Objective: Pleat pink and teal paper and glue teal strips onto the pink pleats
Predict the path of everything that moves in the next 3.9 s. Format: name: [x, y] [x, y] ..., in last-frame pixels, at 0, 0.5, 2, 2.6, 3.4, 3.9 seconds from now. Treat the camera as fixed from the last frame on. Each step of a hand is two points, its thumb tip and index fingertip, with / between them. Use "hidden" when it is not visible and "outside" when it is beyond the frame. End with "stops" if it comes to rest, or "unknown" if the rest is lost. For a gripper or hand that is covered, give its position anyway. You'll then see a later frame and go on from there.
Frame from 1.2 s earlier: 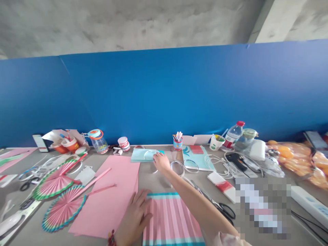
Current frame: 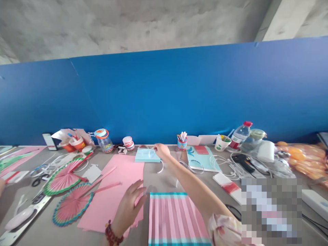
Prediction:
small teal paper strip: [154, 148] [158, 164] [188, 194] stops
left hand: [144, 194]/[147, 188] [159, 174]/[156, 162] [185, 206]/[189, 202] stops
right hand: [154, 152]/[154, 148] [165, 163]/[161, 163] [196, 198]/[193, 198] [197, 197]/[195, 195] stops

